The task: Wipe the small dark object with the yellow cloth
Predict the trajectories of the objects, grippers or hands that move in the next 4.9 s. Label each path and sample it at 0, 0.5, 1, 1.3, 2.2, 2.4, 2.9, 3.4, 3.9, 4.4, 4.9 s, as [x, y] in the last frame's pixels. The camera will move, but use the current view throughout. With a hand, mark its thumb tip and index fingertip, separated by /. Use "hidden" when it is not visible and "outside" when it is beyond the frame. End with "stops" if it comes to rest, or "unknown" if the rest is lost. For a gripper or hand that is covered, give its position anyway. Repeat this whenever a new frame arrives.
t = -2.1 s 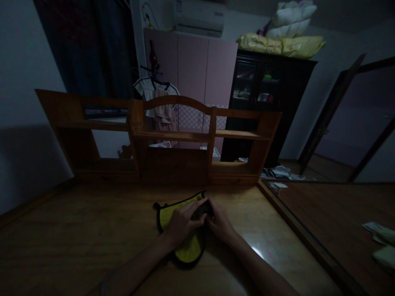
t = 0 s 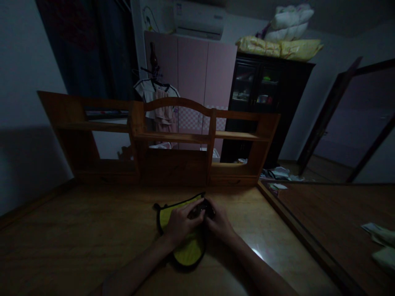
small dark glossy object: [200, 211] [201, 211] [205, 215] [205, 213] [204, 213] [204, 212] [203, 214] [203, 213] [193, 201] [193, 201] [198, 200]
left hand: [202, 212]/[204, 199] [202, 216]/[204, 198] [210, 225]/[211, 200] [211, 226]/[210, 199] [211, 228]/[209, 200] [210, 226]/[207, 199] [210, 226]/[207, 199] [210, 226]/[207, 200] [198, 205]/[192, 191] [192, 200]/[191, 191] [192, 200]/[191, 189]
right hand: [205, 214]/[203, 199] [201, 216]/[199, 206] unknown

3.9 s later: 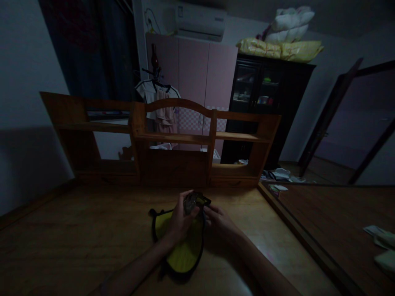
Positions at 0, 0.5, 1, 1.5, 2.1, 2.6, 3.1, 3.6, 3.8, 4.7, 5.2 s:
yellow cloth with black trim: [182, 236] [183, 235] [186, 235] [193, 234] stops
small dark glossy object: [193, 202] [193, 202] [199, 201] [200, 200] [199, 199] [200, 202] [204, 210] [206, 211] [205, 212] stops
left hand: [198, 206]/[192, 192] [192, 201]/[191, 192] [192, 201]/[192, 189] [202, 208]/[193, 188] [204, 210]/[194, 188] [203, 212]/[196, 190] [203, 219]/[210, 201] [202, 223]/[213, 202] [201, 223]/[212, 201] [202, 227]/[209, 203] [204, 222]/[207, 201]
right hand: [205, 208]/[200, 207] [206, 206]/[202, 206] [210, 202]/[203, 203] [212, 201]/[207, 201] [212, 201]/[208, 199] [211, 202]/[207, 199] [207, 207]/[205, 202] [209, 207]/[207, 203] [210, 206]/[208, 202] [209, 208]/[204, 202] [208, 206]/[204, 204]

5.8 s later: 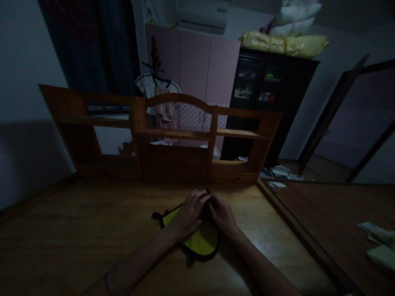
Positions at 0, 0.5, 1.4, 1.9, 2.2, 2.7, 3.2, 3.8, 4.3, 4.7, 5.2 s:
yellow cloth with black trim: [194, 227] [194, 227] [194, 226] [197, 219] [197, 220] [197, 223] stops
left hand: [204, 216]/[211, 196] [203, 218]/[210, 199] [198, 214]/[213, 199] [199, 216]/[214, 201] [198, 217]/[213, 201] [203, 216]/[208, 195] [200, 213]/[204, 192] [202, 215]/[210, 194] [204, 218]/[211, 196] stops

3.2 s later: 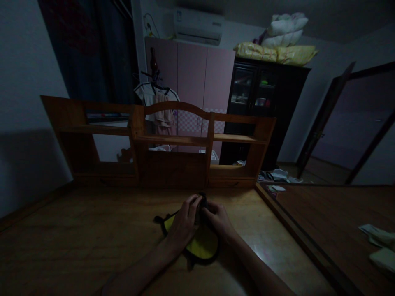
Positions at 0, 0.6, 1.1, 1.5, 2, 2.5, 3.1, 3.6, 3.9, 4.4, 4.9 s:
left hand: [198, 219]/[202, 198] [200, 222]/[208, 200] [202, 224]/[209, 201] [195, 225]/[209, 204] [195, 221]/[210, 204] [199, 222]/[211, 203] [195, 223]/[210, 203] [194, 222]/[209, 204] [192, 224]/[212, 208] [193, 225]/[212, 207] [196, 227]/[211, 206]

